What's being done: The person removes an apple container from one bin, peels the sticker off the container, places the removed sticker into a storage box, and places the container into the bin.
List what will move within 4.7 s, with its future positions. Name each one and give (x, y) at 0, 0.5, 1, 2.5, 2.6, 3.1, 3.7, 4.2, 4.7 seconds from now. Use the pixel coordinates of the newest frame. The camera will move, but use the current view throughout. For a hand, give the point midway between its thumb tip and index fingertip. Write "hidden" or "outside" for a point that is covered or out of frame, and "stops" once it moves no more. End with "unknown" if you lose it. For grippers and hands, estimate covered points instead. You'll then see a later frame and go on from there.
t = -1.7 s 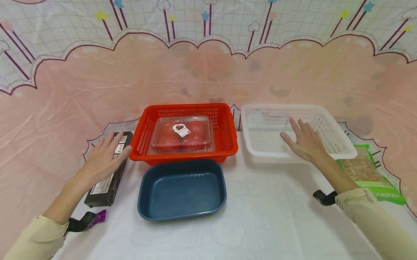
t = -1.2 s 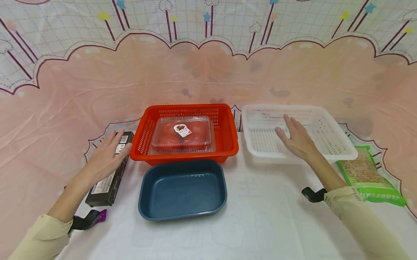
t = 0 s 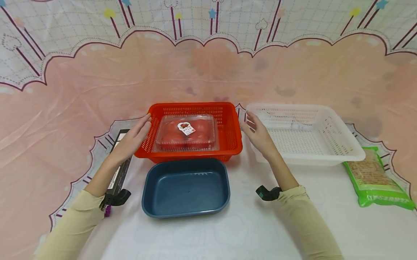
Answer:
clear plastic container of red fruit: (187, 133) (187, 133) (187, 133) (191, 133) (191, 133) (194, 132) (194, 130) (194, 126) (190, 118)
white fruit label sticker: (186, 129) (186, 129) (186, 129) (190, 129) (190, 129) (192, 127) (192, 124) (191, 120) (186, 111)
left hand: (147, 120) (150, 120) (152, 123) (166, 127) (166, 126) (167, 126) (166, 122) (165, 119) (159, 112)
right hand: (239, 117) (234, 120) (228, 127) (227, 136) stops

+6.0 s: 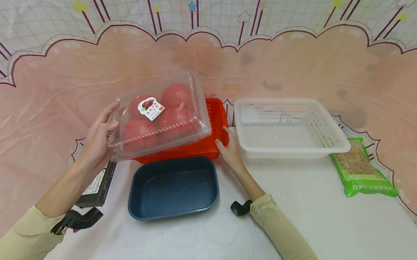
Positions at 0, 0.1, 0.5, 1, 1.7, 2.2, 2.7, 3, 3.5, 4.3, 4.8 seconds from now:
clear plastic container of red fruit: (160, 116) (160, 122) (162, 140) (170, 146) (192, 162) (237, 178) (266, 186) (282, 191) (291, 191) (287, 191) (287, 192)
white fruit label sticker: (151, 108) (153, 114) (157, 132) (166, 137) (187, 153) (236, 169) (270, 177) (285, 182) (295, 184) (290, 183) (294, 186)
left hand: (115, 112) (114, 117) (115, 131) (122, 135) (150, 157) (195, 174) (230, 180) (247, 184) (262, 185) (259, 183) (261, 191)
right hand: (215, 133) (214, 133) (217, 127) (212, 122) (230, 139) (272, 157) (296, 166) (309, 172) (316, 173) (310, 175) (310, 172)

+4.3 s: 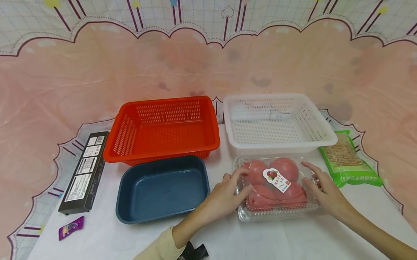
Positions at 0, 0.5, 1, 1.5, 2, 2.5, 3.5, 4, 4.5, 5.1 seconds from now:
left hand: (248, 180) (249, 188) (280, 187) (285, 185) stops
right hand: (298, 170) (298, 167) (288, 157) stops

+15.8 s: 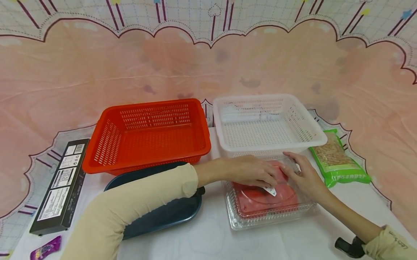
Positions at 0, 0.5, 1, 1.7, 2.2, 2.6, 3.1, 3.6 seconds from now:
left hand: (266, 191) (264, 191) (263, 190) (260, 190) (257, 189) (256, 187) (264, 185) (262, 187)

